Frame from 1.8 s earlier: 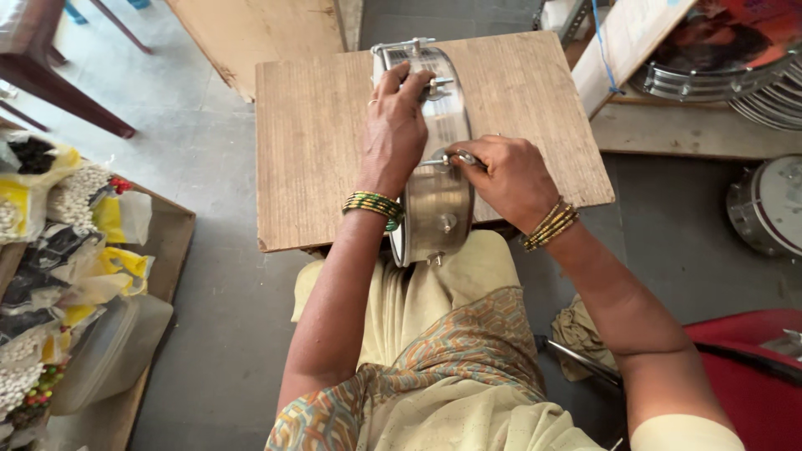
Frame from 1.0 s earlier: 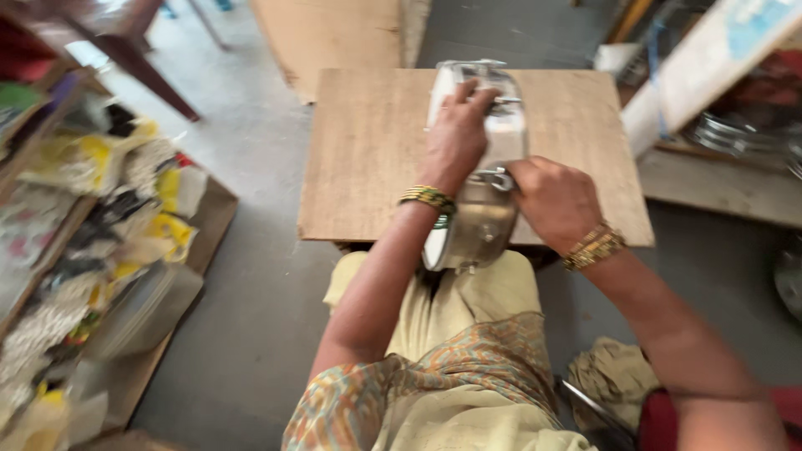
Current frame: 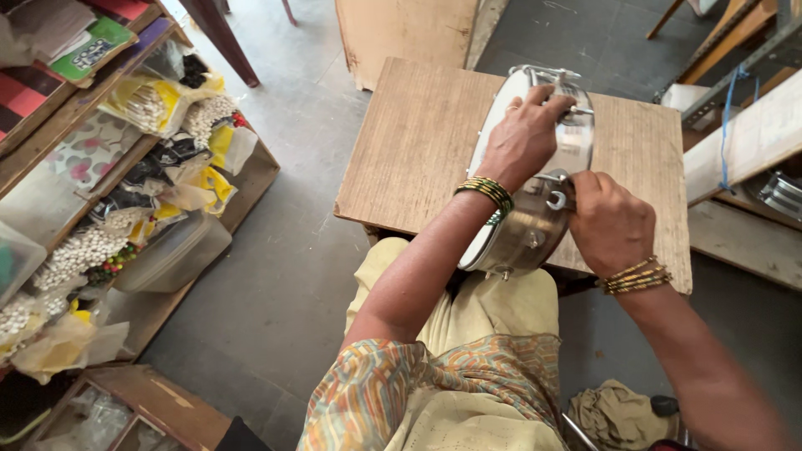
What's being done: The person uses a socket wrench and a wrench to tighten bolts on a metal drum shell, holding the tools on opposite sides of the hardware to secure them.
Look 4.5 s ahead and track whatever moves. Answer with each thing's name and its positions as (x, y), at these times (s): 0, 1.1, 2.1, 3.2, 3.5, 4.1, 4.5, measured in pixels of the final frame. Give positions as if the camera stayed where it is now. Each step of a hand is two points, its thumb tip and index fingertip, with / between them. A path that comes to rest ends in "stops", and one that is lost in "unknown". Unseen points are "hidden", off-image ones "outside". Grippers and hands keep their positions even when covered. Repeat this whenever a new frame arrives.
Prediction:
steel open-end wrench: (561, 195) (566, 194) (572, 191) (566, 185) (567, 184) (553, 225) (555, 231)
right hand: (576, 193)/(578, 183) (569, 196)/(573, 173) (579, 193)/(583, 176) (576, 197)/(582, 178) (576, 187)/(587, 176) (561, 228)/(566, 174) (567, 242)/(568, 179)

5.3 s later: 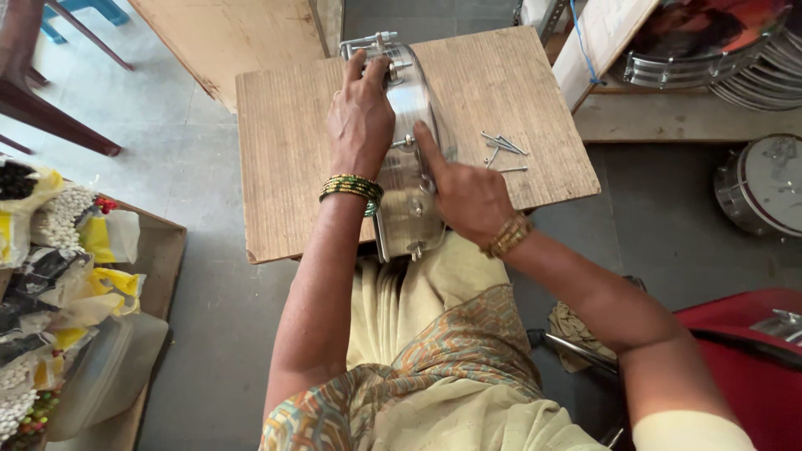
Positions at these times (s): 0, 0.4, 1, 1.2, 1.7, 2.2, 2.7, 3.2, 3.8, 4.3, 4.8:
steel open-end wrench: (424, 170) (426, 167) (433, 168) (450, 155) (438, 150) (433, 151) (430, 151) (432, 146) stops
left hand: (374, 83)/(386, 58) (378, 82)/(387, 59) (391, 81)/(401, 60) (394, 82)/(407, 62) (395, 85)/(406, 64) (394, 85)/(404, 65) (390, 83)/(403, 62) (391, 82)/(402, 63) stops
right hand: (443, 180)/(423, 118) (433, 172)/(425, 112) (452, 187)/(435, 127) (455, 169)/(440, 121) (436, 159)/(437, 130) (434, 156)/(431, 134) (435, 161)/(429, 134) (435, 149)/(437, 133) (439, 151)/(433, 131) (436, 157)/(430, 140) (442, 147)/(430, 131)

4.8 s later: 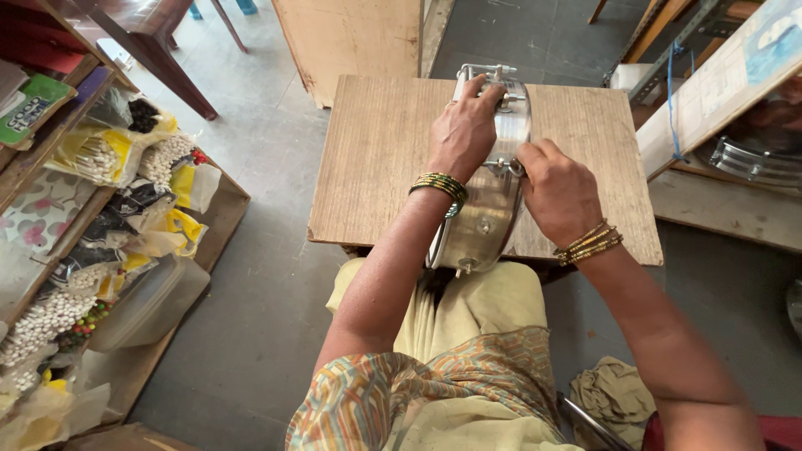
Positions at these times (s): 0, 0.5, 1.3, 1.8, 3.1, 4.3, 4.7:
left hand: (487, 105)/(501, 90) (489, 102)/(502, 86) (489, 109)/(505, 91) (496, 111)/(509, 96) (469, 115)/(483, 94) (481, 138)/(478, 109) (489, 144)/(484, 110)
right hand: (527, 173)/(520, 155) (526, 178)/(515, 161) (533, 178)/(520, 165) (536, 176)/(522, 166) (522, 171)/(509, 163) (524, 190)/(511, 162) (527, 189)/(518, 164)

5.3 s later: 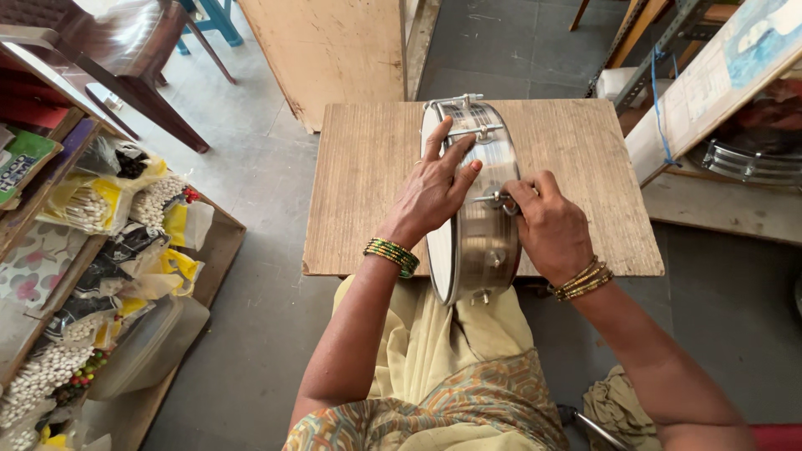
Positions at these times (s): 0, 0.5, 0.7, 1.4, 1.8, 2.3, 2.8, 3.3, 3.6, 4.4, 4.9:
metal snare drum: (471, 200) (473, 193) (473, 189) (465, 179) (463, 179) (465, 182) (457, 183) (461, 182) (464, 178) (468, 186) (474, 171)
steel open-end wrench: (510, 204) (514, 191) (508, 178) (495, 154) (494, 148) (497, 146) (516, 141) (533, 135) (543, 151) (581, 168) (598, 175)
steel hooked tension rod: (486, 199) (476, 185) (472, 176) (460, 150) (457, 148) (460, 141) (474, 141) (483, 133) (498, 133) (447, 108) (561, 210)
left hand: (478, 165)/(470, 137) (454, 200)/(447, 176) (455, 188)/(442, 168) (445, 170)/(431, 152) (452, 171)/(431, 152) (458, 170)/(430, 136) (438, 172)/(443, 136) (439, 176)/(449, 139) (443, 172)/(447, 138) (441, 187)/(463, 149) (443, 173)/(450, 141)
right hand: (517, 211)/(507, 187) (524, 198)/(508, 175) (515, 186)/(501, 163) (498, 161)/(491, 140) (501, 150)/(487, 137) (493, 151)/(492, 135) (499, 141)/(499, 126) (502, 120)/(503, 114) (520, 124)/(520, 123) (447, 113)/(432, 94) (576, 176)/(591, 176)

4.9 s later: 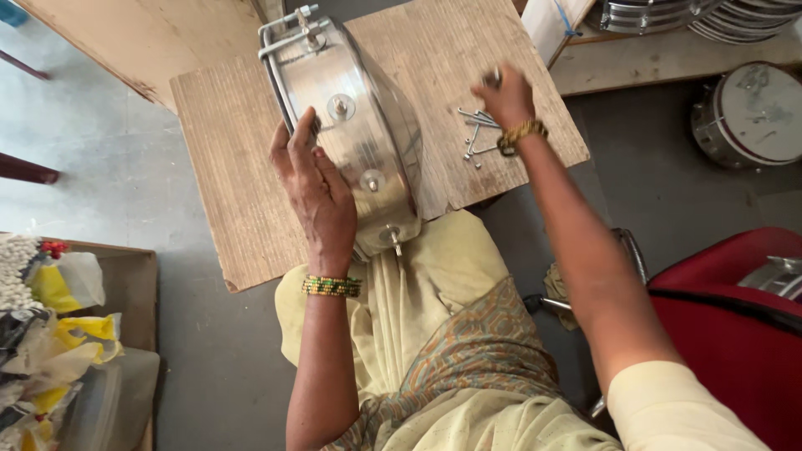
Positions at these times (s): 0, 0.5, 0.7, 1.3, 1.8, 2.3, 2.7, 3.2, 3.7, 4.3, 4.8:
metal snare drum: (351, 138) (352, 133) (362, 146) (383, 191) (389, 206) (380, 193) (376, 190) (382, 193) (379, 191) (379, 197) (386, 195)
steel open-end wrench: (494, 80) (496, 185) (496, 217) (492, 196) (481, 145) (415, 132) (404, 209) (411, 135) (415, 221) (395, 135) (421, 235)
steel hooked tension rod: (293, 40) (293, 40) (293, 40) (373, 159) (400, 207) (385, 201) (375, 187) (383, 201) (384, 196) (380, 202) (393, 203)
left hand: (316, 152)/(307, 112) (274, 99)/(248, 68) (285, 52)/(268, 34) (369, 165)/(359, 160) (394, 205)/(384, 202) (391, 199)/(379, 196) (375, 190)/(362, 186) (381, 200)/(373, 198) (379, 198)/(370, 195) (376, 204)/(369, 200) (386, 204)/(380, 199)
right hand: (473, 88)/(487, 83) (495, 150)/(492, 157) (497, 188)/(488, 190) (488, 167)/(497, 171) (486, 103)/(471, 90) (394, 92)/(390, 86) (410, 244)/(405, 246) (394, 89)/(378, 74) (411, 253)/(401, 263) (372, 98)/(355, 89) (427, 280)/(414, 285)

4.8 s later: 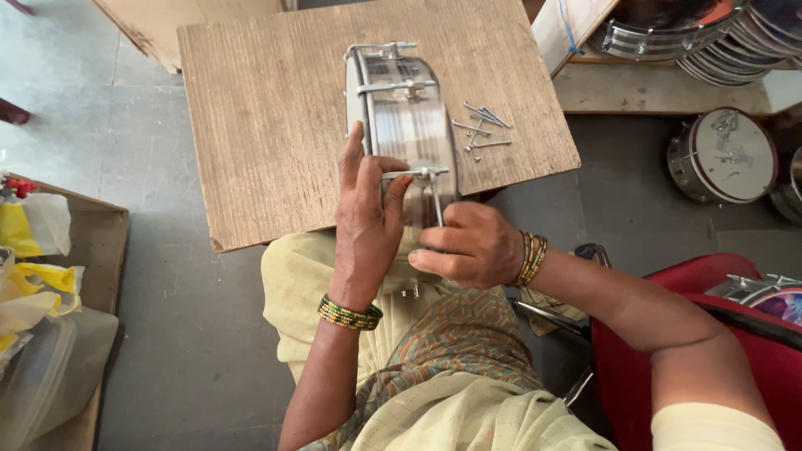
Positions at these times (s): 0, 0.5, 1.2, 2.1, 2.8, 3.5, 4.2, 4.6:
metal snare drum: (403, 165) (390, 173) (381, 178) (385, 164) (389, 165) stops
steel open-end wrench: (437, 207) (486, 134) (407, 166) (411, 135) (409, 167) (415, 153) (424, 160) (424, 129)
steel hooked tension rod: (412, 173) (388, 169) (362, 160) (363, 129) (363, 124) (368, 123) (371, 120) (375, 118)
left hand: (403, 174)/(397, 168) (380, 170)/(373, 165) (370, 162)/(324, 133) (355, 136)/(329, 131) (357, 132)/(330, 121) (363, 130)/(337, 123) (361, 134)/(338, 124) (364, 134)/(342, 117)
right hand: (437, 253)/(426, 255) (464, 148)/(468, 139) (399, 169)/(394, 146) (398, 136)/(407, 110) (419, 166)/(402, 114) (419, 150)/(411, 83) (418, 155)/(412, 106) (411, 136)/(420, 118)

